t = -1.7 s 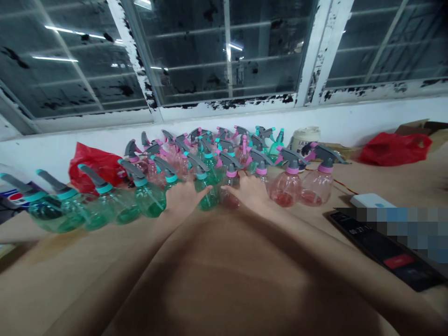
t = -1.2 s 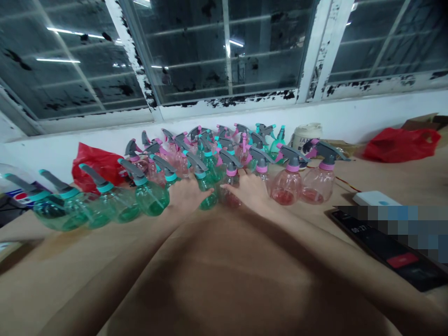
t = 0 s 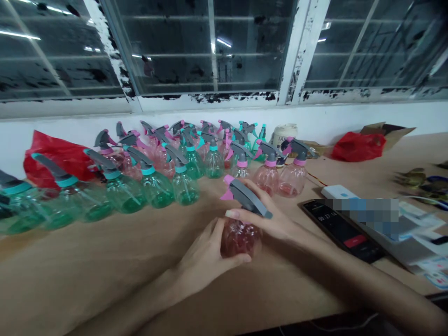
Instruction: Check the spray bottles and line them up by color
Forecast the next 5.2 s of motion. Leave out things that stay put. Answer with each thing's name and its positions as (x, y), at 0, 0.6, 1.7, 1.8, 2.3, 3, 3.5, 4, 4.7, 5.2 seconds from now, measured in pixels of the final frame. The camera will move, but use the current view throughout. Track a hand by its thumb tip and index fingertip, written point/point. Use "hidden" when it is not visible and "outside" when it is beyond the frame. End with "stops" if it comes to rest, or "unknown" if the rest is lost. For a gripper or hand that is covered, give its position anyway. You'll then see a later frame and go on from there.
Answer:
pink spray bottle with grey trigger head: (242, 224) (234, 210) (224, 198) stops
left hand: (244, 254)/(234, 219) (220, 240)/(217, 210) (219, 243)/(215, 218) stops
right hand: (228, 217)/(228, 185) (223, 194)/(217, 186) (213, 183)/(215, 187) (212, 183)/(215, 187) (213, 187)/(212, 180) (213, 186)/(209, 179) (212, 183)/(217, 189) (214, 188)/(211, 179) (215, 184)/(216, 188) (213, 188)/(210, 180)

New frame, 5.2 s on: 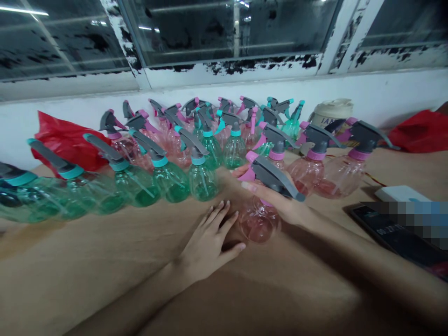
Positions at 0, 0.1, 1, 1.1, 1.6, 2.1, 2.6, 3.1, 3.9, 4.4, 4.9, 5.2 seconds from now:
pink spray bottle with grey trigger head: (263, 204) (263, 205) (263, 204) (264, 206) (263, 208) (264, 207) (265, 210) (266, 210) (268, 210) (266, 213) (250, 189) (238, 175)
right hand: (245, 189)/(238, 176) (246, 189)/(239, 176) (246, 190)/(241, 177) (246, 189)/(241, 181) (246, 191)/(242, 184) (245, 192)/(239, 179) (244, 194)/(237, 179) (246, 194)/(241, 188) (245, 197)/(239, 179) (254, 230)/(257, 188) (238, 202)/(254, 180) (230, 182)/(247, 164)

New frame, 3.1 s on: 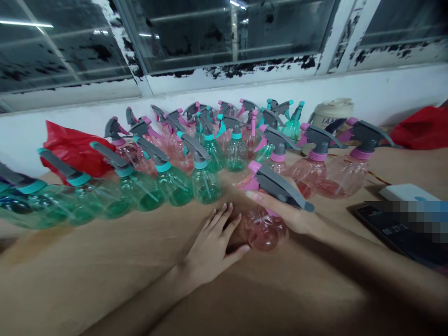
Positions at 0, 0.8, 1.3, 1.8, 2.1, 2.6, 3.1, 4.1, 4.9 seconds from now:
pink spray bottle with grey trigger head: (270, 213) (271, 212) (269, 215) (252, 192) (240, 177) (238, 174) (239, 170) stops
pink spray bottle with grey trigger head: (277, 164) (277, 164) (277, 164) (277, 164) (277, 164) (277, 164) (277, 164) (269, 241) (258, 227)
left hand: (247, 248)/(240, 218) (246, 247)/(240, 218) (246, 246)/(239, 217) (238, 240)/(233, 219) (234, 239)/(232, 219) (226, 234)/(233, 219) (231, 237)/(240, 224) (272, 267)/(251, 209) (252, 275)/(243, 220)
right hand: (249, 197)/(244, 191) (248, 200)/(241, 182) (258, 232)/(259, 190) (241, 204)/(256, 182) (233, 184)/(249, 166) (246, 184)/(256, 167) (273, 166)/(284, 158) (265, 252)/(275, 224) (244, 197)/(239, 190)

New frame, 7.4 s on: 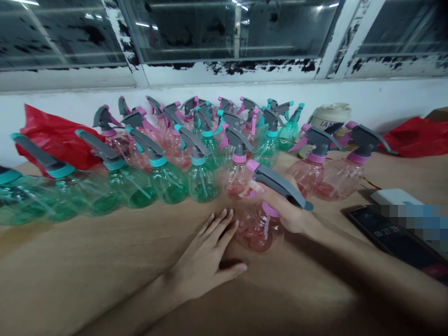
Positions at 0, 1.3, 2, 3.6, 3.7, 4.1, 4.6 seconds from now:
pink spray bottle with grey trigger head: (265, 214) (267, 214) (266, 214) hidden (268, 216) (266, 227) (273, 239)
right hand: (249, 187)/(252, 200) (251, 188)/(253, 199) (249, 193)/(240, 185) unknown

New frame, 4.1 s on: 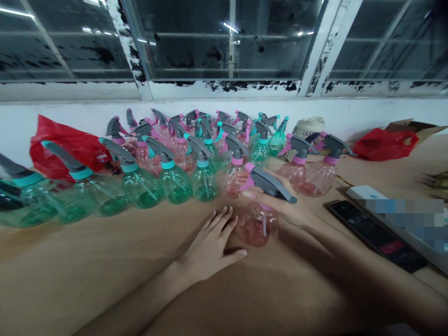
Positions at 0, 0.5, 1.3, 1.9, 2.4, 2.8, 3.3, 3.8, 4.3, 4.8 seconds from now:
pink spray bottle with grey trigger head: (262, 211) (268, 219) (276, 223) (272, 179) (264, 169) (266, 166) stops
darker pink spray bottle with grey trigger head: (295, 169) (295, 169) (295, 169) (295, 169) (295, 169) (295, 169) (295, 169) (294, 171) (297, 224) (275, 233)
left hand: (247, 255)/(237, 219) (247, 254)/(237, 217) (245, 251)/(238, 216) (241, 250)/(237, 217) (238, 251)/(238, 215) (236, 250)/(238, 215) (253, 250)/(259, 216) (269, 229)/(274, 211) (294, 248)/(287, 202) (282, 273)/(268, 219)
right hand: (246, 199)/(247, 186) (255, 192)/(255, 206) (266, 237)/(269, 211) (265, 183)/(273, 171) (257, 172)/(270, 162) (264, 172)/(274, 159) (308, 170)/(311, 163) (291, 173)/(302, 165) (308, 226)/(319, 224) (270, 220)/(255, 200)

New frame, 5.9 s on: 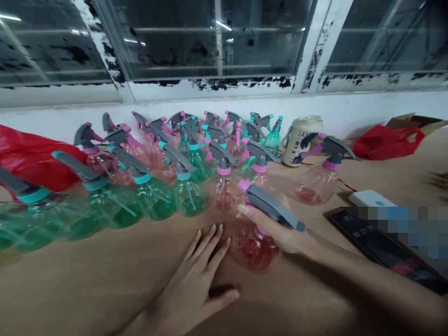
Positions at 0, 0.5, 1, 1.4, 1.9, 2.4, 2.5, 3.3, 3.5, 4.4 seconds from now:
right hand: (241, 209)/(250, 220) (243, 211)/(238, 206) (244, 211)/(239, 206) (245, 210)/(243, 214) (242, 215)/(239, 209) (243, 216)/(238, 207) (243, 215)/(238, 208) (246, 215)/(240, 211) (245, 216)/(240, 210) (244, 215)/(254, 225)

